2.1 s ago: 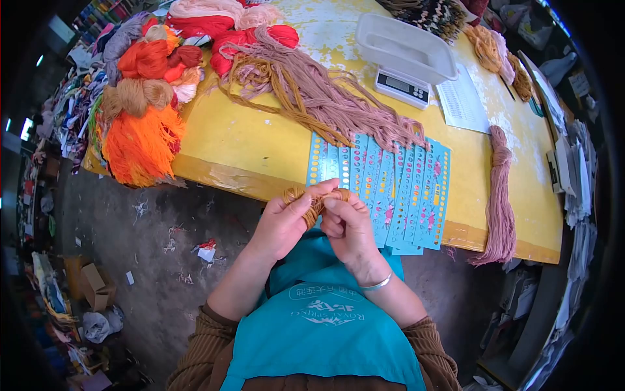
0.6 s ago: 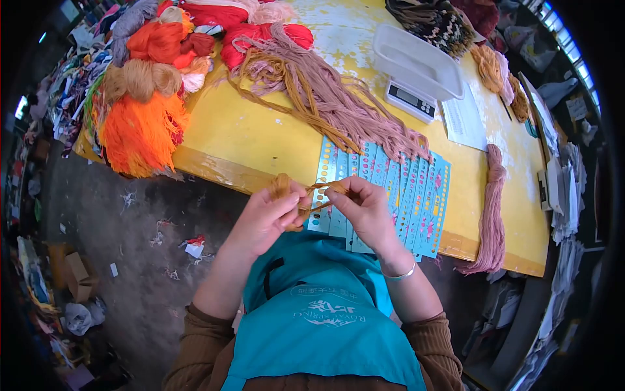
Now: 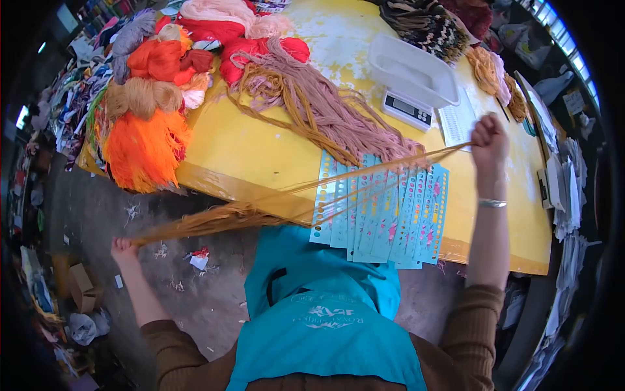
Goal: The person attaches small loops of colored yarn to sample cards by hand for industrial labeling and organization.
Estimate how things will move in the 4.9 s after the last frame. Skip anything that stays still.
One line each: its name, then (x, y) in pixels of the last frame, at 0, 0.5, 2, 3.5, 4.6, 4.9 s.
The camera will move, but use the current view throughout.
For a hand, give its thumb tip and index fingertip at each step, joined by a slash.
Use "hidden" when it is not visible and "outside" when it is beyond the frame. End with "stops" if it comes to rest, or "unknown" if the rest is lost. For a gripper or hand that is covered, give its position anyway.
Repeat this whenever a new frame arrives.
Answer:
mustard yellow yarn bundle: (186, 227) (142, 204) (352, 158) (349, 156) (271, 153) (292, 155)
thin mustard yarn length: (400, 163) (491, 184) (445, 182) (446, 182) (322, 162) (333, 163)
turquoise punched sample card: (366, 213) (366, 213) (378, 214) stops
left hand: (113, 236)/(116, 247) (156, 173)/(165, 150) (381, 167)/(380, 161) (378, 164)/(379, 171) (302, 154)/(299, 147) (317, 166)/(313, 158)
right hand: (492, 112)/(493, 121) (521, 148)/(518, 142) (390, 163)/(389, 163) (376, 165)/(383, 163) stops

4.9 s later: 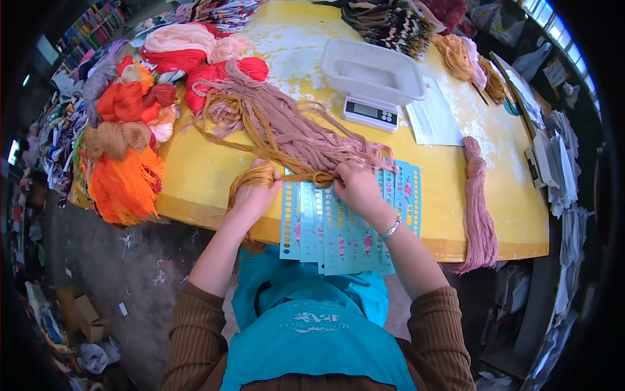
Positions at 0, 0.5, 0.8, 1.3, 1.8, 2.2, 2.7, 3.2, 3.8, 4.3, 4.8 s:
mustard yellow yarn bundle: (254, 177) (266, 170) (221, 157) (177, 142) (145, 204) (194, 271) (206, 256) (237, 234) (253, 222) (258, 219) (262, 218)
thin mustard yarn length: (301, 178) (315, 178) (281, 165) (264, 134) stops
turquoise punched sample card: (350, 224) (350, 223) (336, 224) (336, 224) (339, 228) hidden hidden hidden hidden hidden hidden
left hand: (279, 184)/(274, 178) (289, 174)/(282, 175) (246, 157)/(240, 160) (185, 84)/(190, 88) (121, 144)/(145, 142) (221, 276)/(244, 291) (205, 245)/(237, 246) (224, 214)/(256, 199) (261, 226)/(275, 210) (265, 226)/(279, 209) (266, 222)/(284, 211)
right hand: (339, 180)/(340, 175) (347, 177)/(347, 173) (335, 183)/(341, 174) (330, 184)/(337, 173) (330, 185)/(335, 177) (195, 273)/(173, 225) (229, 213)/(213, 198) (258, 221)/(261, 215) (290, 225)/(287, 227) (293, 222)/(289, 226) (282, 227)/(280, 226)

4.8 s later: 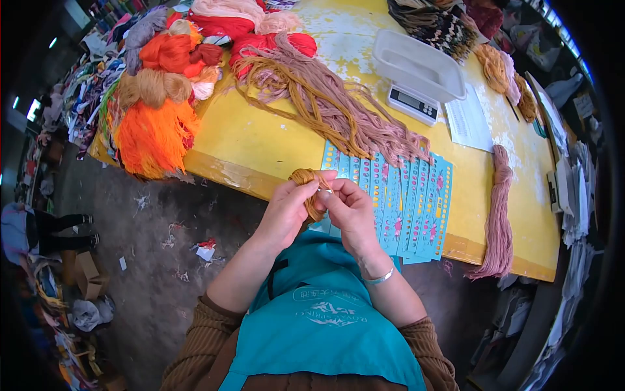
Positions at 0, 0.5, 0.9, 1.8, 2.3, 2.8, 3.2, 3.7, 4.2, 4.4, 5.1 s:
mustard yellow yarn bundle: (307, 179) (307, 180) (308, 180) (309, 190) (312, 193) (303, 183) (304, 183) (304, 183) (303, 182) (303, 185) (311, 186)
left hand: (312, 182)/(329, 176) (314, 182)/(332, 176) (315, 183)/(332, 177) (299, 172)/(332, 174) (305, 178)/(331, 180) (317, 195)/(324, 175) (317, 196)/(324, 176) (318, 196)/(324, 175) (314, 195)/(324, 178) (303, 194)/(319, 185) (309, 183)/(333, 179)
right hand: (327, 191)/(324, 190) (325, 193)/(322, 195) (325, 194)/(322, 195) (333, 195)/(326, 188) (328, 196)/(328, 198) (327, 197)/(327, 200) (328, 197)/(329, 198) (330, 196)/(331, 197) (331, 194)/(332, 196) (344, 188)/(343, 190) (329, 193)/(328, 192)

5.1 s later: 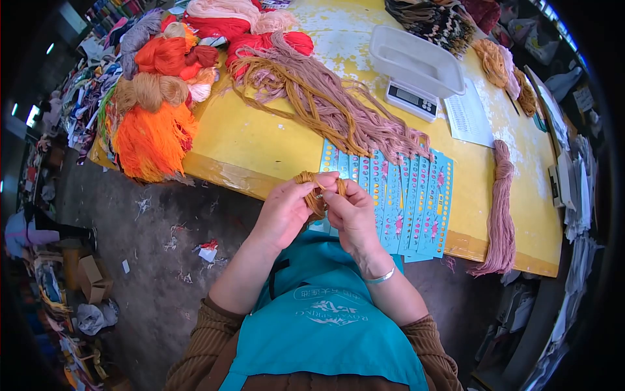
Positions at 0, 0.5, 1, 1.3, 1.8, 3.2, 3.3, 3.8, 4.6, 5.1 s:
mustard yellow yarn bundle: (309, 186) (304, 181) (305, 181) (308, 182) (292, 183) (282, 159) (333, 165) (366, 154) stops
thin mustard yarn length: hidden hidden hidden hidden (330, 194) (489, 179) (481, 184) (475, 185) (471, 189) (471, 188)
left hand: (307, 183)/(331, 179) (316, 190)/(325, 177) (315, 190)/(323, 175) (307, 182)/(325, 176) (292, 184)/(303, 184) (332, 157)/(343, 144) (383, 177)/(390, 158) (398, 161)/(395, 169) (396, 171)/(394, 163) (393, 171)/(393, 164)
right hand: (327, 192)/(326, 191) (326, 197)/(324, 195) (329, 193)/(330, 191) (328, 195)/(329, 194) (336, 190)/(336, 193) (429, 174)/(425, 174) (411, 183)/(406, 183) (403, 174)/(403, 169) (408, 164)/(408, 163) (404, 165)/(405, 161)

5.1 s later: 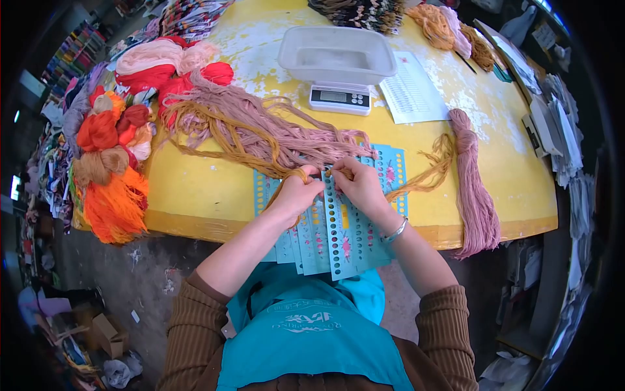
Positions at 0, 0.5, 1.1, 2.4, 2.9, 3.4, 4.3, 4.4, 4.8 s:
mustard yellow yarn bundle: (295, 176) (294, 170) (274, 177) (246, 204) (246, 183) (264, 178) (165, 163) (169, 169) (214, 205)
thin mustard yarn length: (420, 180) (418, 178) (416, 178) (274, 164) (290, 183) (307, 180) (234, 146) stops
turquoise punched sample card: (342, 229) (342, 228) (336, 226) (342, 228) (339, 229) (341, 229) (338, 225) (337, 224) (317, 245)
left hand: (323, 187)/(325, 177) (322, 178)/(327, 179) (304, 171)/(305, 178) (219, 158)/(219, 172) (274, 190)/(270, 182) (288, 181)/(281, 180) (163, 100)/(170, 104) (170, 108)/(183, 114) (208, 180)/(245, 167)
right hand: (336, 175)/(336, 170) (332, 178)/(334, 173) (326, 178)/(332, 174) (319, 170)/(330, 172) (324, 183)/(323, 175) (330, 176)/(331, 172) (315, 187)/(323, 173) (315, 187)/(322, 173) (267, 200)/(266, 192)

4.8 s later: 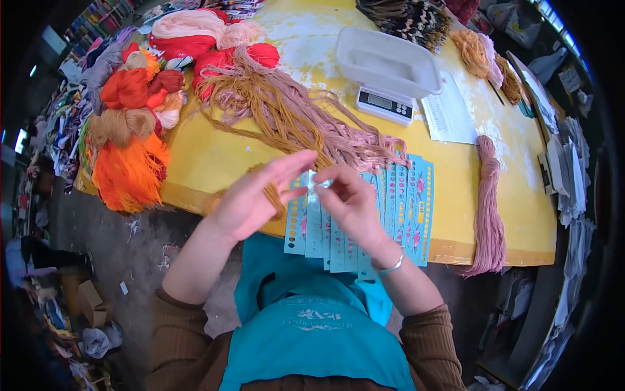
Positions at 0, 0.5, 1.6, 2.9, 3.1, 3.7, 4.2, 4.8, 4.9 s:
mustard yellow yarn bundle: (268, 188) (281, 213) (271, 205) (271, 209) (271, 209) (278, 227) (285, 218) stops
left hand: (270, 160)/(305, 154) (268, 204)/(295, 192) (284, 221)/(286, 185) (289, 224)/(284, 183) (291, 227)/(286, 183) (274, 225)/(289, 225) (287, 213)/(308, 201) stops
right hand: (321, 192)/(320, 183) (300, 214)/(297, 213) (303, 218)/(303, 219) unknown

